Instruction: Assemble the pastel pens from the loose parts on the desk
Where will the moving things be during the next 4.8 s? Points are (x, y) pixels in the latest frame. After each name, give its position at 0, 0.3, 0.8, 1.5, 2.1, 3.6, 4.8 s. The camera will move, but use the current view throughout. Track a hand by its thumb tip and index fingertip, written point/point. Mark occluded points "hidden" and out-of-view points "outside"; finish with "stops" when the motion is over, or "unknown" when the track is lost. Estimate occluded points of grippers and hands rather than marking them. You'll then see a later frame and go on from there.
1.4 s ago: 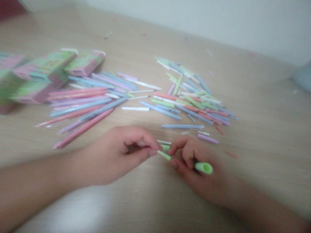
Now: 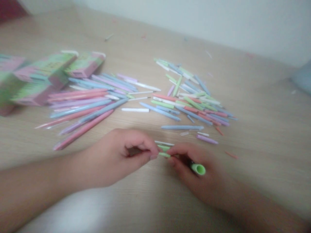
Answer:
green pen barrel: (198, 169) (198, 171) (198, 172) (195, 178) (203, 171) (220, 155) (201, 167)
small green pen tip: (164, 155) (164, 156) (164, 157) (161, 161) (164, 151) (178, 143) hidden
green pen cap: (164, 148) (164, 148) (164, 148) (164, 148) (164, 148) (161, 139) (162, 136)
left hand: (153, 154)/(156, 159) (153, 154)/(156, 157) (152, 154)/(154, 160) (155, 157)/(164, 152) (155, 156)/(162, 133) (148, 138)/(149, 140) (149, 137)/(156, 132)
right hand: (171, 160)/(168, 158) (170, 161)/(166, 160) (170, 161)/(164, 162) (166, 169)/(159, 166) (172, 161)/(165, 157) (186, 145)/(181, 142) (180, 162)/(176, 152)

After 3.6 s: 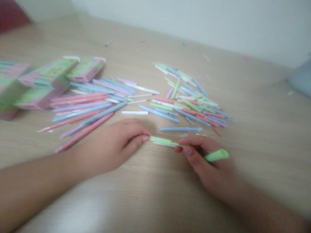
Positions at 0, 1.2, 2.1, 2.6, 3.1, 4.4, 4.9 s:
green pen barrel: (217, 156) (199, 167) (208, 171) (237, 101) hidden (233, 138) (217, 142)
green pen cap: (160, 140) (161, 138) (153, 137) stops
purple pen cap: (206, 141) (206, 141) (206, 141) (206, 141) (206, 141) (208, 131) (207, 139)
pile of pastel pen parts: (189, 104) (189, 104) (189, 104) (189, 104) hidden (178, 104) (178, 107)
left hand: (147, 140)/(148, 142) (148, 139)/(155, 134) (145, 137)/(151, 128) (143, 136)/(151, 126) (144, 139)/(150, 126) (138, 143)/(149, 130) (139, 142)/(150, 129)
right hand: (184, 147)/(179, 143) (179, 163)/(174, 153) (205, 176)/(201, 176) (222, 96)/(215, 103) unknown

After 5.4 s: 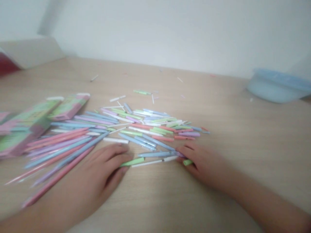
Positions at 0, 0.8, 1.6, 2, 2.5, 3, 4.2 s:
green pen barrel: (188, 162) (181, 141) (160, 117) (165, 117) (170, 119) (173, 119) (155, 164)
green pen cap: (134, 162) (124, 164) stops
white pen cap: (171, 159) (167, 149) (168, 151) stops
blue pen barrel: (159, 154) (156, 146) stops
pile of pastel pen parts: (157, 129) (151, 126) stops
left hand: (129, 169)/(135, 153) (123, 168)/(133, 156) (122, 167)/(134, 162) (123, 167)/(135, 160) (123, 167)/(133, 161) (122, 167)/(134, 160) (120, 169)/(132, 157)
right hand: (183, 160)/(175, 156) (175, 138)/(173, 136) (157, 122)/(154, 119) (163, 119)/(163, 120) (170, 119)/(168, 120) (174, 119)/(169, 118) (131, 171)/(140, 180)

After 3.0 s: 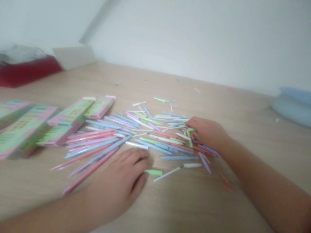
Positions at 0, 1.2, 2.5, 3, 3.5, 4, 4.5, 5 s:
green pen barrel: (191, 130) (180, 177) (179, 177) (182, 168) (192, 146) (198, 132) (193, 135) (202, 127)
white pointed pen insert: hidden (162, 177) (153, 169) (157, 166) (156, 192) (154, 195) stops
left hand: (144, 172)/(154, 167) (141, 173)/(153, 164) (146, 174)/(148, 176) (144, 169)/(146, 173) (150, 193)/(144, 196) (146, 189)/(148, 195) stops
right hand: (193, 130)/(187, 129) (158, 180)/(164, 190) (163, 169)/(164, 173) (177, 161)/(172, 161) unknown

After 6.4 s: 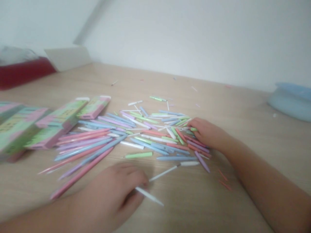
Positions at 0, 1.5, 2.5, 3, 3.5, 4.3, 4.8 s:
green pen barrel: (193, 129) (174, 155) (193, 170) (192, 166) (189, 167) (189, 167) (184, 179)
white pointed pen insert: (150, 196) (150, 197) (129, 181) (130, 191) (133, 194) (132, 186) (135, 184)
blue pen with grip: hidden (151, 150) (155, 164) (156, 170) (155, 170) (152, 167) (152, 169)
blue pen barrel: (176, 159) (179, 169) (168, 164) (161, 161) stops
pile of pastel pen parts: (167, 134) (170, 128) stops
left hand: (140, 191)/(143, 198) (140, 192)/(144, 196) (138, 171)/(130, 182) (137, 174)/(131, 186) (138, 177)/(136, 184) (139, 172)/(135, 179) (141, 173)/(142, 167)
right hand: (195, 130)/(186, 129) (173, 151)/(170, 152) (176, 167)/(175, 167) (171, 169)/(174, 178) (168, 172)/(169, 175) (173, 169)/(170, 168) (172, 172)/(169, 175)

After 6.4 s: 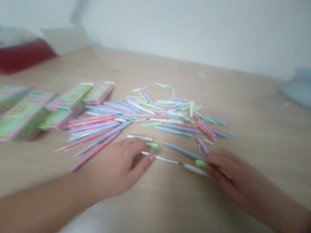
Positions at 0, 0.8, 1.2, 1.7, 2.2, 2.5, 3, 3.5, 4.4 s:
green pen barrel: (201, 164) (199, 171) (208, 168) (203, 174) (195, 167) (186, 194) (186, 179) (176, 154) (174, 180)
green pen cap: (152, 144) (152, 144) (152, 144) (152, 144) (152, 144) (152, 144) (152, 144) (153, 151) (150, 143)
thin white ink refill: (168, 161) (167, 161) (166, 160) (167, 161) (167, 161) (167, 161) (164, 156) (161, 144) (158, 142)
white pen cap: (195, 170) (189, 166) (195, 164) (196, 157) (200, 153) stops
white pointed pen insert: (148, 155) (151, 165) (151, 165) (152, 165) (152, 165) (152, 166) (149, 155) (150, 159) (151, 165)
blue pen barrel: (184, 151) (184, 151) (184, 151) (178, 150) (178, 149) (178, 149) (178, 149) (178, 132) (174, 132)
left hand: (153, 156)/(143, 161) (145, 159)/(153, 158) (145, 157)/(151, 158) (146, 157)/(152, 155) (148, 158)/(153, 156) (148, 158)/(152, 157) (144, 151)/(151, 143) (143, 151)/(151, 146) (150, 157)/(145, 154)
right hand: (210, 170)/(204, 170) (198, 171)/(191, 171) (208, 169)/(201, 169) (200, 171)/(190, 163) (198, 169)/(189, 167) (191, 187)/(181, 192) (191, 179)/(178, 177) (184, 159)/(172, 150) (173, 179)/(172, 181)

